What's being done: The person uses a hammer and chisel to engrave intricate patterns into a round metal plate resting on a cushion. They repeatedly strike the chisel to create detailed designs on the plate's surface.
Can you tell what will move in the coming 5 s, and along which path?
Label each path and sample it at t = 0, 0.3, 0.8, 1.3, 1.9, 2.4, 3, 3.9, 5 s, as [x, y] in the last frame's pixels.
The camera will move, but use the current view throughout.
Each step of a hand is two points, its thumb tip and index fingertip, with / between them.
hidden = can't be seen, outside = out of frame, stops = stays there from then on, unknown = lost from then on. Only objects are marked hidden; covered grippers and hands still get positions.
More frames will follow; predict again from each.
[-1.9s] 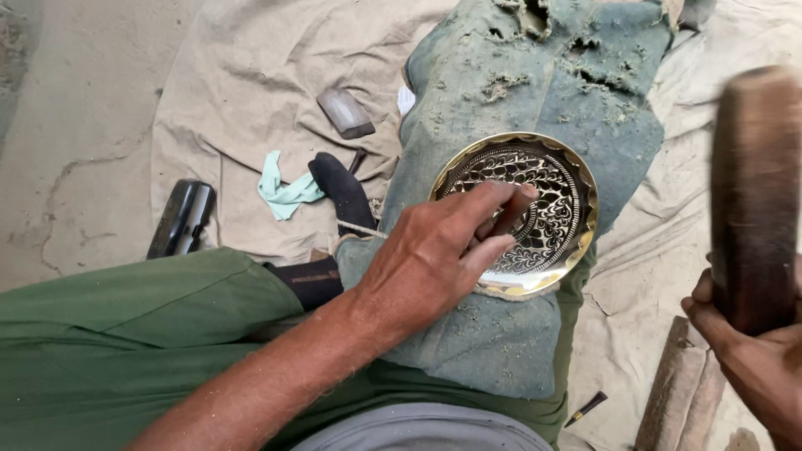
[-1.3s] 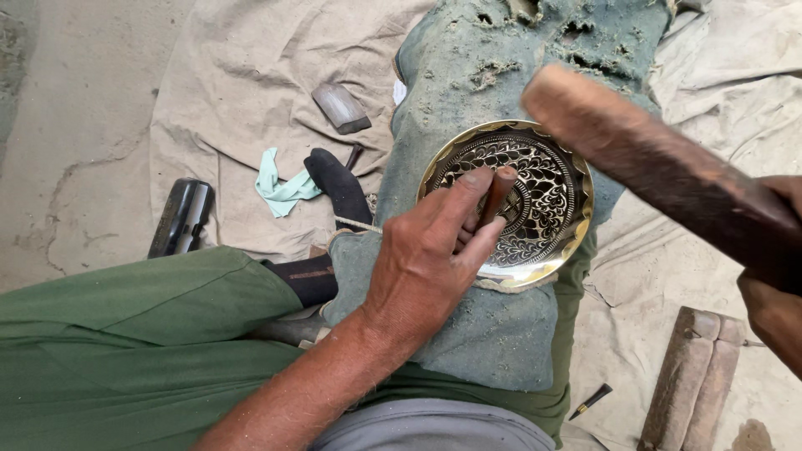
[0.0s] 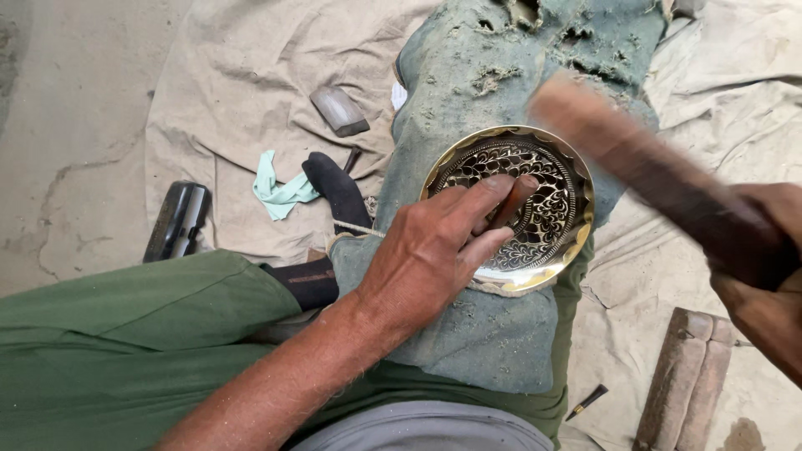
wooden mallet stick: [664, 179] [737, 144] [715, 199] [665, 233] [763, 191] [750, 216] [759, 238] [763, 196] [721, 273]
small brown chisel: [511, 204] [518, 204] [527, 205] [530, 210] [537, 211] [542, 213] [552, 218] [548, 212] [551, 222]
left hand: [508, 238]/[512, 177] [515, 241]/[527, 177] [514, 243]/[531, 178] [516, 246]/[538, 185] [519, 253]/[549, 188] [527, 247]/[555, 184] [533, 253]/[572, 202] [526, 253]/[572, 194] [526, 255]/[573, 202]
right hand: [717, 266]/[723, 232] [720, 286]/[712, 240] [706, 289]/[715, 249] [718, 309]/[713, 268] [701, 309]/[708, 273] [703, 320]/[712, 291] [700, 322]/[713, 301] [685, 293]/[705, 276] [666, 332]/[684, 305]

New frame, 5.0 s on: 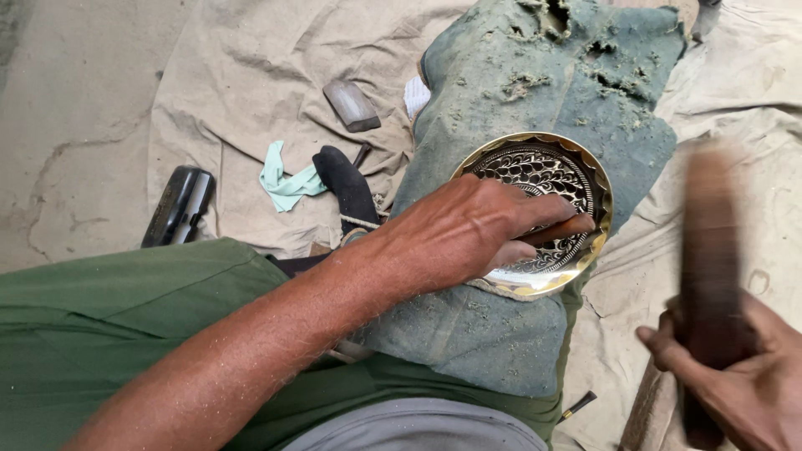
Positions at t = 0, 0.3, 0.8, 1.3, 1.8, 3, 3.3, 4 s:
wooden mallet stick: [712, 288] [734, 286] [652, 299] [656, 310] [698, 323] [721, 342] [639, 329] [642, 333]
small brown chisel: [559, 231] [562, 233] [562, 238] [567, 244] [565, 248] [570, 256] stops
left hand: [532, 262]/[582, 212] [544, 260]/[592, 222] [561, 263]/[580, 237] [548, 267]/[586, 239] [532, 278]/[586, 237] [537, 278]/[591, 242] [537, 281]/[605, 244] [533, 276]/[597, 240]
right hand: [656, 343]/[675, 317] [647, 352]/[668, 334] [626, 373]/[647, 346] [630, 383]/[655, 356] [636, 363]/[662, 338] [626, 383]/[653, 375] [606, 395]/[632, 382] [610, 416]/[623, 389]

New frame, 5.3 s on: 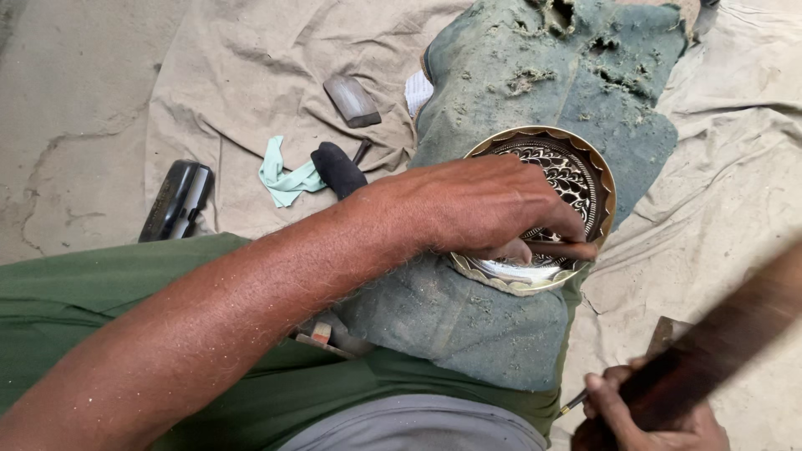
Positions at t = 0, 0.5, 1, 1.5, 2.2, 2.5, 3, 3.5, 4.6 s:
wooden mallet stick: [702, 357] [606, 338] [558, 408] [558, 408] [558, 408] [558, 408] [558, 408] [558, 408] [712, 270]
small brown chisel: [561, 251] [556, 234] [512, 277] [515, 275] [500, 258] [500, 261] [501, 260] [489, 256] [511, 197]
left hand: [525, 273]/[583, 239] [529, 257]/[589, 231] [473, 295]/[501, 253] [479, 300]/[505, 255] [462, 276]/[481, 243] [473, 287]/[479, 248] [476, 286]/[479, 248] [476, 279]/[475, 243] [513, 229]/[518, 171]
right hand: [594, 387]/[626, 378] [565, 402]/[585, 388] [566, 300]/[573, 283] [589, 224]/[607, 213] [657, 237]/[772, 222] [524, 318]/[575, 263] [566, 325]/[592, 305] [596, 329]/[603, 315] [614, 332]/[637, 309]

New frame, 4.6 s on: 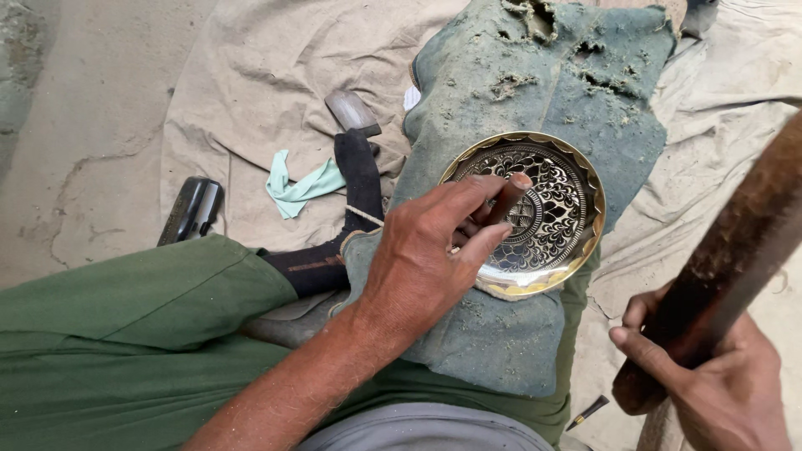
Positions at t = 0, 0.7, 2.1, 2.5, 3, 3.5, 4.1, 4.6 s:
wooden mallet stick: [714, 269] hidden [724, 76] [662, 68] [623, 153] [704, 67] [645, 81] [620, 140]
small brown chisel: [505, 202] [492, 200] [481, 188] [473, 191] [473, 190] [476, 189] stops
left hand: [509, 233]/[511, 176] [498, 227]/[485, 184] [493, 220]/[475, 174] [488, 220]/[465, 174] [487, 219]/[464, 174] [486, 218]/[467, 172] [489, 215]/[472, 171] [489, 215]/[474, 170]

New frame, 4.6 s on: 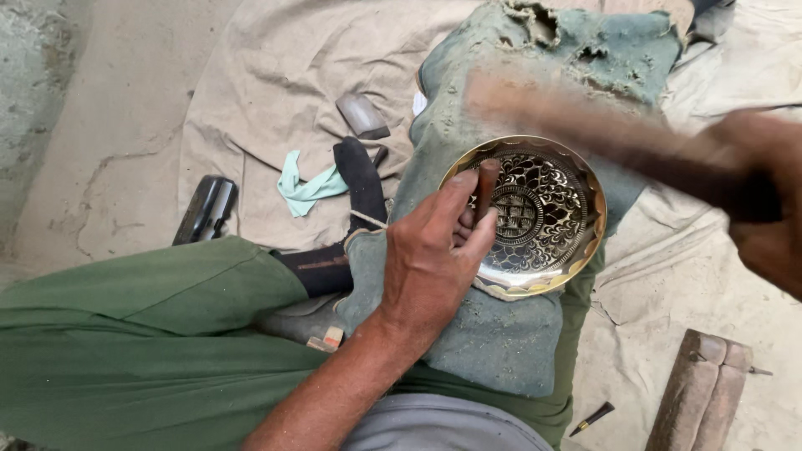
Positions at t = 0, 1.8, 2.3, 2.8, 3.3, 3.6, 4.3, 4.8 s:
wooden mallet stick: [620, 144] hidden [679, 139] [646, 194] [656, 185] outside [694, 183] [688, 190]
small brown chisel: [485, 190] [458, 170] [492, 193] [494, 209] [492, 195] [527, 213] [536, 212] [536, 211]
left hand: [493, 217]/[478, 172] [485, 205]/[466, 165] [504, 223]/[491, 175] [505, 233]/[490, 192] [507, 224]/[490, 182] [531, 248]/[527, 187] stops

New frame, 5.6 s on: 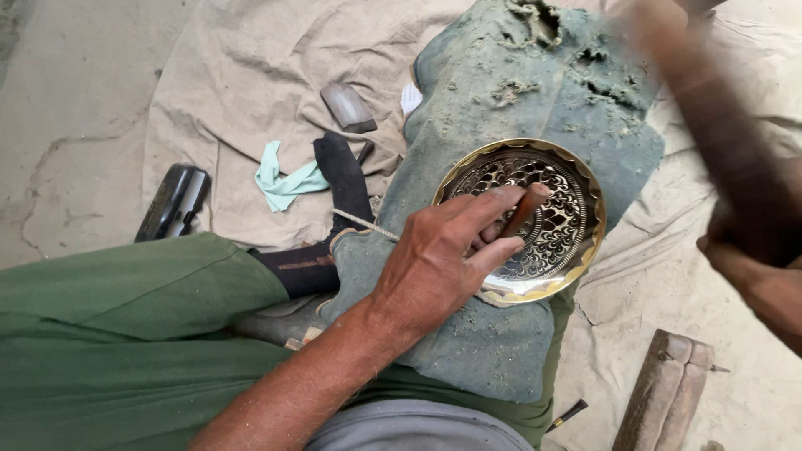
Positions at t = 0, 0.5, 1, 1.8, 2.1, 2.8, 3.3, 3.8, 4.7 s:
wooden mallet stick: [717, 132] [598, 186] [707, 123] [628, 205] [714, 155] [688, 209] [720, 231] [748, 356] [575, 320]
small brown chisel: [523, 210] [517, 214] [524, 213] [525, 218] [530, 214] [532, 216] [528, 213] [566, 241] [453, 262]
left hand: [519, 251]/[518, 187] [512, 249]/[513, 190] [514, 247]/[516, 188] [518, 247]/[524, 188] [517, 249]/[528, 187] [520, 253]/[532, 194] [521, 254]/[532, 190] [541, 272]/[580, 226] [462, 312]/[461, 252]
right hand: [704, 257]/[703, 220] [678, 252]/[674, 225] [660, 223]/[672, 188] [697, 265]/[686, 238] [702, 272]/[705, 242] [694, 296]/[718, 272] [680, 305]/[698, 289] [702, 327]/[722, 310] [549, 318]/[550, 308]

